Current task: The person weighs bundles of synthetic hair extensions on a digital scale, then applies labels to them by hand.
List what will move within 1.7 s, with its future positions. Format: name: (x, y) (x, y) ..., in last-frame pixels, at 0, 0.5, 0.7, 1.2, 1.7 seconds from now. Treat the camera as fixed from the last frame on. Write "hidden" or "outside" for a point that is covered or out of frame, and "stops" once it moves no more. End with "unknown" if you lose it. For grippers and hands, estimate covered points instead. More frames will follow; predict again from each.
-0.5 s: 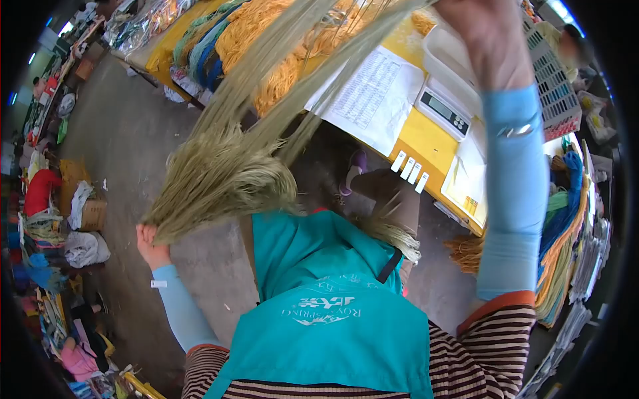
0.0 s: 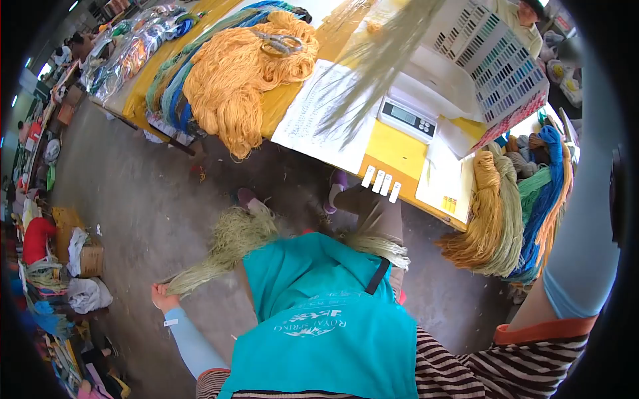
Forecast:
large olive green fiber bundle: (217, 228) (226, 237) (229, 241) (235, 235) (240, 233)
small olive green fiber bundle: (357, 79) (415, 76) (430, 76) (436, 78) (436, 78)

